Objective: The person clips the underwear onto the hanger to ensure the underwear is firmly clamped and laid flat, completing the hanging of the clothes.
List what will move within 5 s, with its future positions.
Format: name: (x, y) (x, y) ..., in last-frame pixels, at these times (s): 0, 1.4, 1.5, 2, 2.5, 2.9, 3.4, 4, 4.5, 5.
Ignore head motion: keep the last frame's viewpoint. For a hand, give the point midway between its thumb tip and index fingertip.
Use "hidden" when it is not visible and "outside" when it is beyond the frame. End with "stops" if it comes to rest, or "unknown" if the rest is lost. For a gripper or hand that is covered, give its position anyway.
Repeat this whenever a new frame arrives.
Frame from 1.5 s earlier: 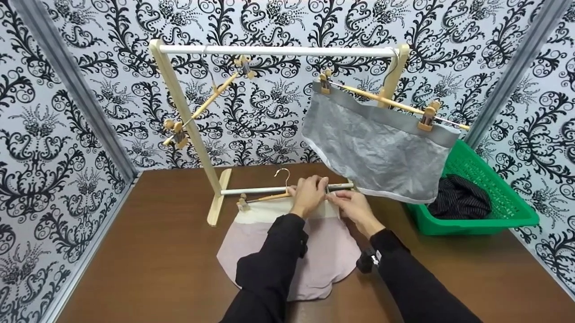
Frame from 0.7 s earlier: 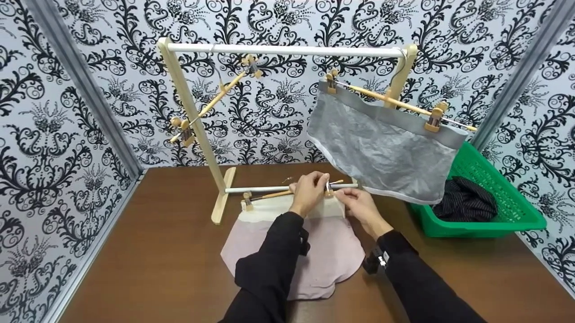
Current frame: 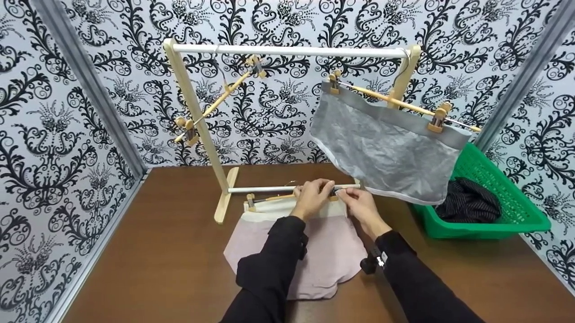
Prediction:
pink underwear with cream waistband: (313, 247) (298, 248) (298, 248) (298, 248) (299, 248) (299, 242) (288, 224) (295, 221) (310, 225) (319, 231)
wooden clip hanger: (291, 196) (296, 199) (296, 199) (296, 198) (296, 202) (296, 192) (281, 177) (293, 170) (311, 158) (323, 166)
left hand: (334, 184) (294, 203) (293, 203) (294, 207) (294, 203) (290, 196) (270, 182) (283, 164) (306, 151) (321, 149)
right hand: (341, 195) (335, 200) (335, 200) (331, 210) (332, 209) (336, 197) (340, 180) (335, 187) (334, 187) (332, 193)

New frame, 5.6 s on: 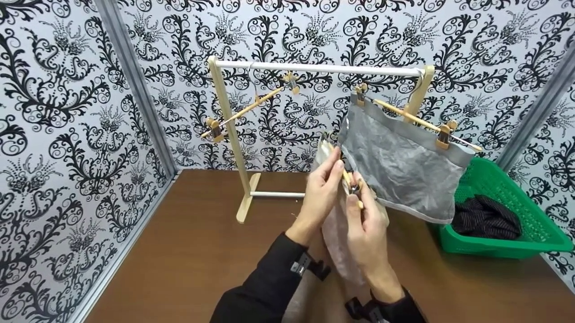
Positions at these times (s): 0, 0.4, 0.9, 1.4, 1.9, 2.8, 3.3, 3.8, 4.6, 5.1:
pink underwear with cream waistband: (335, 224) (331, 207) (329, 173) (322, 171) (329, 170) (341, 173) (328, 162) stops
wooden clip hanger: (344, 173) (342, 147) (336, 119) (333, 115) (334, 119) (335, 116) stops
left hand: (342, 156) (338, 131) (334, 103) (330, 101) (333, 107) (331, 107) (443, 204) (476, 240) (469, 245) (468, 226)
right hand: (356, 187) (356, 168) (348, 134) (343, 129) (344, 135) (372, 158) (453, 210) (487, 226) (480, 236) (488, 199)

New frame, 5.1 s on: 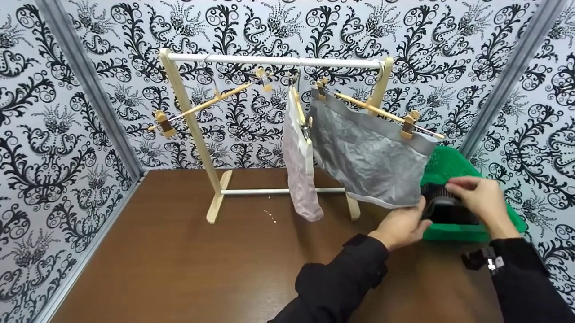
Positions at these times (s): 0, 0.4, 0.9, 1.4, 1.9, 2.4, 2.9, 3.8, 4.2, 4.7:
black pinstriped boxer shorts: (447, 203) (426, 199) (319, 272) (193, 279) (216, 244) (215, 231) (207, 237) (145, 270) (141, 266) hidden
left hand: (432, 214) (427, 200) (362, 226) (285, 219) (266, 216) (278, 218) (269, 218) (231, 208) (228, 225) (202, 211)
right hand: (449, 186) (446, 175) (392, 210) (322, 224) (266, 261) (277, 240) (279, 236) (325, 226) (355, 203) (358, 201)

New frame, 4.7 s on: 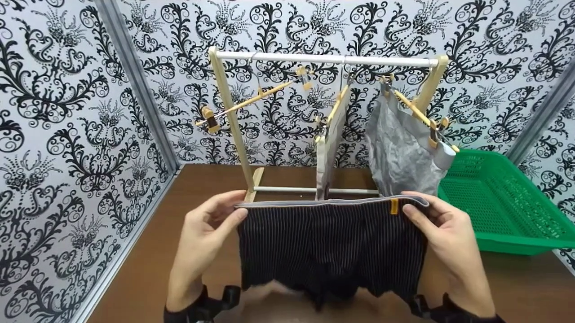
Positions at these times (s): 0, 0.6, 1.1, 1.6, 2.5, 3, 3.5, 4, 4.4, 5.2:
black pinstriped boxer shorts: (331, 247) (314, 260) (318, 266) stops
wooden clip hanger: (257, 98) (257, 98) (257, 98) (257, 98) (257, 98) (257, 98) (258, 99) (255, 93) (250, 92) (268, 172)
left hand: (247, 206) (264, 215) (277, 221) (290, 260) (253, 198) (204, 128) (218, 124) (221, 122) (226, 136) (245, 193)
right hand: (404, 204) (364, 219) (357, 221) (343, 256) (301, 247) (265, 153) (251, 113) (246, 102) (242, 107) (273, 193)

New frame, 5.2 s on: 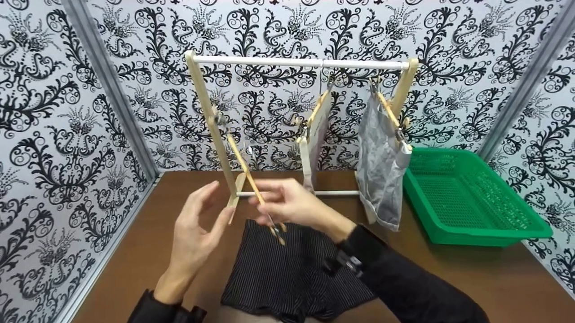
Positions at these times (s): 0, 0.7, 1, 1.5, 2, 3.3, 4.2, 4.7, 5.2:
black pinstriped boxer shorts: (295, 269) (295, 269) (295, 269) (295, 269) (295, 269) (295, 269) (295, 269) (295, 269) (284, 264)
wooden clip hanger: (249, 177) (281, 224) (285, 222) (286, 217) (294, 217) stops
left hand: (226, 199) (233, 207) (241, 219) (245, 218) (255, 216) (261, 216) (259, 219) (250, 230) (250, 231)
right hand: (255, 197) (302, 236) (314, 233) (339, 218) (339, 219) (346, 222) (346, 217) (290, 227) unknown

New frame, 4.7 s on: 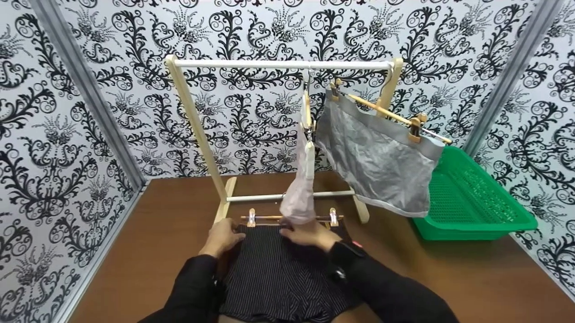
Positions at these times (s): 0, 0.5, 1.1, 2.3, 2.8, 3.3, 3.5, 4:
black pinstriped boxer shorts: (286, 272) (276, 271) stops

